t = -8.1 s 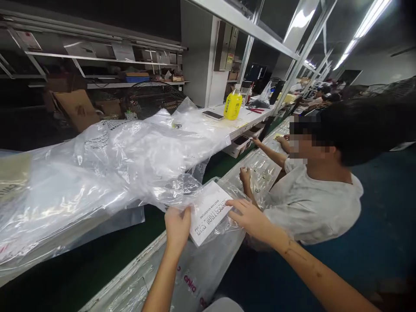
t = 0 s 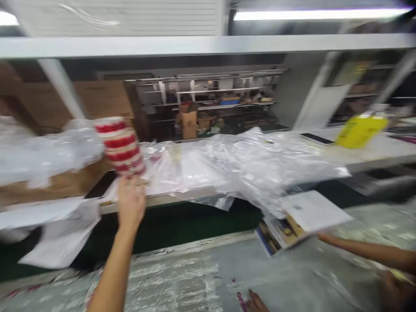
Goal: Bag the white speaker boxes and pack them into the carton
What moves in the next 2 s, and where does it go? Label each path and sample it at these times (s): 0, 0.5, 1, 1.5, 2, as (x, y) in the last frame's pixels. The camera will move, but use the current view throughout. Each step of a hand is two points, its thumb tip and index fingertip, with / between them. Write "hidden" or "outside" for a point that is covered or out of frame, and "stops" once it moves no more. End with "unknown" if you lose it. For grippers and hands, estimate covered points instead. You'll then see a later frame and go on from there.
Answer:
white speaker box: (302, 221) (303, 219) (261, 239) (276, 242) (276, 242)
left hand: (143, 189)/(138, 180) (306, 246)/(283, 203) (240, 254)/(237, 252) (224, 178)/(225, 178) (207, 143)/(204, 147)

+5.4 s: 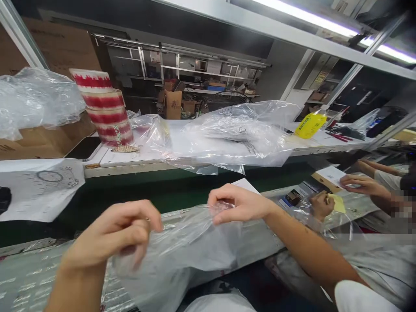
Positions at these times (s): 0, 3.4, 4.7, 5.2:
white speaker box: (242, 187) (206, 209) (175, 249) outside
clear plastic bag: (179, 251) (215, 238) (180, 238) outside
right hand: (213, 226)/(215, 213) (219, 165)/(209, 173) (182, 224)/(183, 215) unknown

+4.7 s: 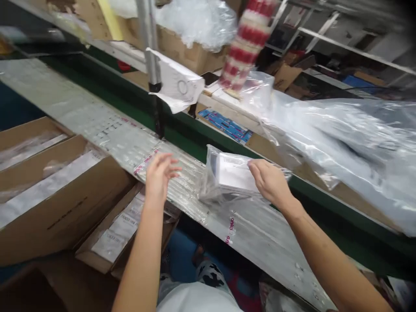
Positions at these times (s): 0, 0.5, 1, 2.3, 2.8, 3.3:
white speaker box: (235, 177) (187, 218) (134, 261) hidden hidden hidden
clear plastic bag: (234, 178) (190, 214) (143, 252) hidden hidden hidden
left hand: (174, 165)/(173, 160) (152, 263)/(153, 265) (124, 270)/(134, 267) unknown

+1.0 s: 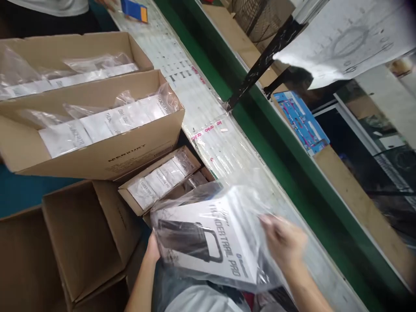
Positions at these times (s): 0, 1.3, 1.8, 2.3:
right hand: (246, 209)/(243, 215) (198, 214)/(196, 212) unknown

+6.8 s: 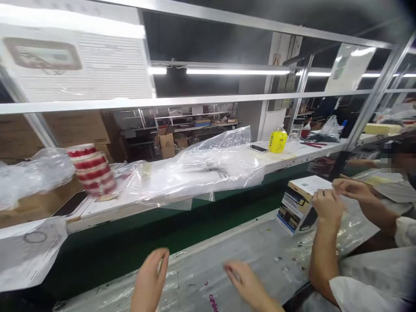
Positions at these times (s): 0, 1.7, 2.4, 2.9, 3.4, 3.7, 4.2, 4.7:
clear plastic bag: hidden hidden outside outside (245, 261) (271, 251) (281, 218) (257, 237)
right hand: (228, 262)/(223, 264) (205, 194)/(201, 183) (226, 288)/(228, 299) (240, 265)/(231, 255) (239, 223)/(240, 228) (277, 220)/(269, 228) (309, 198)/(305, 209) (268, 205)/(265, 209)

